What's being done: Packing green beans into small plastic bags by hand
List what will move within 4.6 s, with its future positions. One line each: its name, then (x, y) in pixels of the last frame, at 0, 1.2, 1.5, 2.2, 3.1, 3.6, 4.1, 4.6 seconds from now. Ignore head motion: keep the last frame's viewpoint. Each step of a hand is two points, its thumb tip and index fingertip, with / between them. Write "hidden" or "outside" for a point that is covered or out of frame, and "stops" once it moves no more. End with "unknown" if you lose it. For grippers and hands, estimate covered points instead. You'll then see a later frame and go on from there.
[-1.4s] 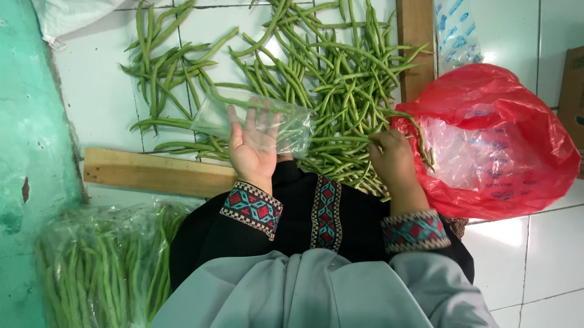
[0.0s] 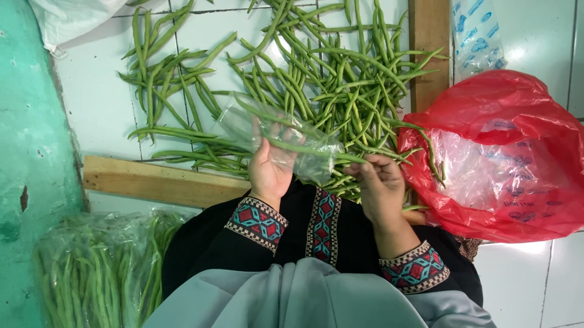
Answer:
small clear plastic bag: (281, 137) (239, 133) (225, 133) (201, 135) (225, 129) (224, 128) (225, 131) (260, 137)
green bean: (318, 152) (237, 122) (229, 122) (201, 121) (224, 115) (227, 115) (227, 116) hidden
green bean: hidden hidden hidden hidden hidden (344, 139) (347, 139) (304, 139)
left hand: (257, 134)/(259, 114) (229, 127)/(227, 122) (214, 131)/(213, 126) (186, 137)/(179, 124) (206, 134)/(205, 123) (205, 133)/(204, 117) (205, 137)/(203, 120) (242, 135)/(252, 133)
right hand: (365, 165)/(369, 157) (355, 158)/(356, 152) (334, 146)/(333, 139) (332, 148)/(332, 139) (360, 151)/(352, 138) (370, 151)/(375, 143) (402, 149)/(403, 143) (340, 165)/(350, 160)

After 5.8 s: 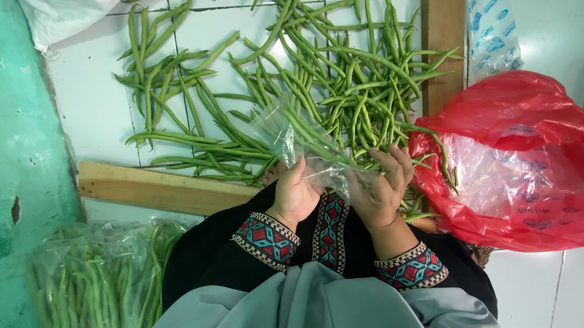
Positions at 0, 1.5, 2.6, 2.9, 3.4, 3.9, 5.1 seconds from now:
small clear plastic bag: (306, 146) (235, 127) (232, 127) (251, 123) (251, 120) (259, 126) (295, 139)
green bean: hidden hidden (356, 133) (337, 150) (344, 147) (348, 157) (305, 151)
left hand: (300, 153)/(319, 152) (208, 140)/(213, 129) (209, 136)/(205, 119) (239, 136)/(246, 125) (248, 136)/(243, 120) (254, 147)/(233, 117) (303, 153)/(298, 142)
right hand: (345, 169)/(358, 175) (332, 166)/(343, 171) (391, 156)/(396, 154) (361, 170)/(364, 163) (367, 164)/(370, 157) (365, 168)/(368, 163) (340, 174)/(344, 168)

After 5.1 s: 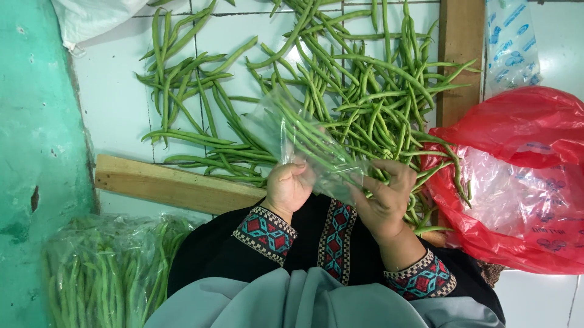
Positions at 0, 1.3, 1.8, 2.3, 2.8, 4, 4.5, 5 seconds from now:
small clear plastic bag: (306, 144) (245, 129) (248, 131) (244, 128) (258, 128) (299, 142) (298, 143) (264, 135)
green bean: hidden hidden (350, 158) (359, 149) (360, 155) (312, 160) hidden hidden
left hand: (312, 158)/(308, 147) (241, 149)/(234, 129) (240, 149)/(233, 127) (244, 149)/(237, 130) (255, 150)/(245, 123) (297, 155)/(310, 132) (289, 158)/(301, 140) (253, 149)/(258, 132)
right hand: (348, 181)/(353, 175) (325, 188)/(329, 167) (354, 162)/(355, 156) (398, 159)/(396, 153) (395, 164)/(395, 159) (342, 191)/(345, 184) (325, 205)/(320, 187) (373, 152)/(385, 132)

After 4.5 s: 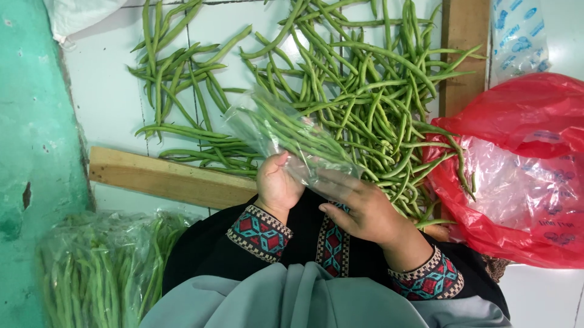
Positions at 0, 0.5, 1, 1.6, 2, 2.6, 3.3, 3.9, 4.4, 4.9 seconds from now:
small clear plastic bag: (294, 141) (260, 133) (269, 136) (272, 135) (270, 127) (259, 166) (257, 241) outside outside (283, 299)
long curved green bean: (394, 56) (394, 56) (394, 56) (376, 68) (373, 101) (430, 249) outside outside outside outside
left hand: (286, 156)/(298, 138) (250, 148)/(254, 130) (261, 147)/(263, 136) (264, 142)/(270, 122) (263, 138)/(267, 126) (250, 171)/(256, 162) (242, 243)/(253, 234) outside outside (247, 298)/(268, 266)
right hand: (321, 204)/(315, 186) (371, 149)/(383, 128) (391, 137)/(399, 125) (413, 110)/(419, 96) (403, 134)/(407, 129) (492, 273)/(502, 271) outside outside outside (351, 327)/outside

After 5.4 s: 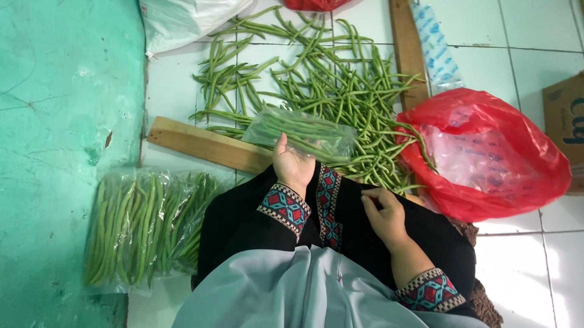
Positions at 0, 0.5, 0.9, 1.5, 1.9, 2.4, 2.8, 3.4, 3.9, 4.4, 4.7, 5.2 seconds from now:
small clear plastic bag: (299, 136) (216, 114) (216, 109) (222, 107) (232, 109) (240, 107) (264, 122) (290, 165) (299, 179) (323, 199) (364, 214) (367, 234)
long green bean: hidden hidden hidden (271, 122) (338, 117) (345, 123) (328, 150) (305, 188) hidden hidden hidden hidden
left hand: (283, 131)/(294, 121) (194, 129)/(199, 113) (190, 124)/(193, 107) (198, 121)/(202, 105) (210, 119)/(217, 103) (222, 116)/(230, 96) (235, 128)/(245, 109) (280, 166)/(291, 147) (290, 180)/(302, 163) (311, 193)/(323, 185) (330, 209)/(339, 205) (358, 234)/(359, 203)
right hand: (363, 195)/(364, 192) (323, 161)/(322, 157) (260, 133)/(265, 132) (289, 115)/(290, 111) (388, 114)/(380, 115) (403, 121)/(395, 119) (389, 148)/(379, 144) (339, 212)/(349, 205) (346, 230)/(354, 219) (374, 208)/(377, 207) (392, 206)/(395, 203) (394, 227)/(399, 223)

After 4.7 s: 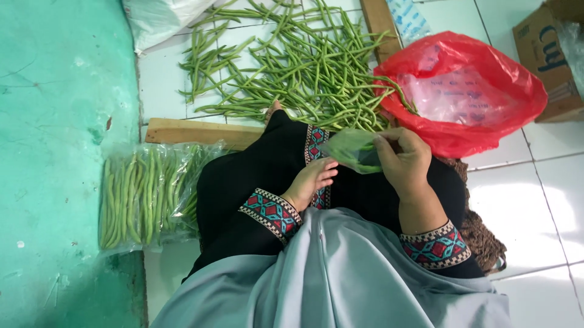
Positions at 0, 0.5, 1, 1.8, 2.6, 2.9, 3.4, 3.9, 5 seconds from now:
small clear plastic bag: (351, 150) (356, 168) (335, 163) (336, 171) (337, 171) (356, 177) (372, 201) (367, 193) (358, 187)
left hand: (324, 161)/(333, 159) (351, 176)/(347, 144) (332, 166)/(333, 160) (329, 174)/(332, 165) (330, 173)/(328, 164) (342, 188)/(341, 180) (365, 208)/(365, 196) (359, 196)/(360, 189) (348, 191)/(347, 179)
right hand: (376, 138)/(378, 134) (377, 150)/(381, 145) (370, 154)/(360, 142) (336, 170)/(342, 171) (339, 172)/(343, 173) (358, 185)/(363, 174) (391, 192)/(397, 192) (383, 195)/(384, 192) (362, 197)/(370, 182)

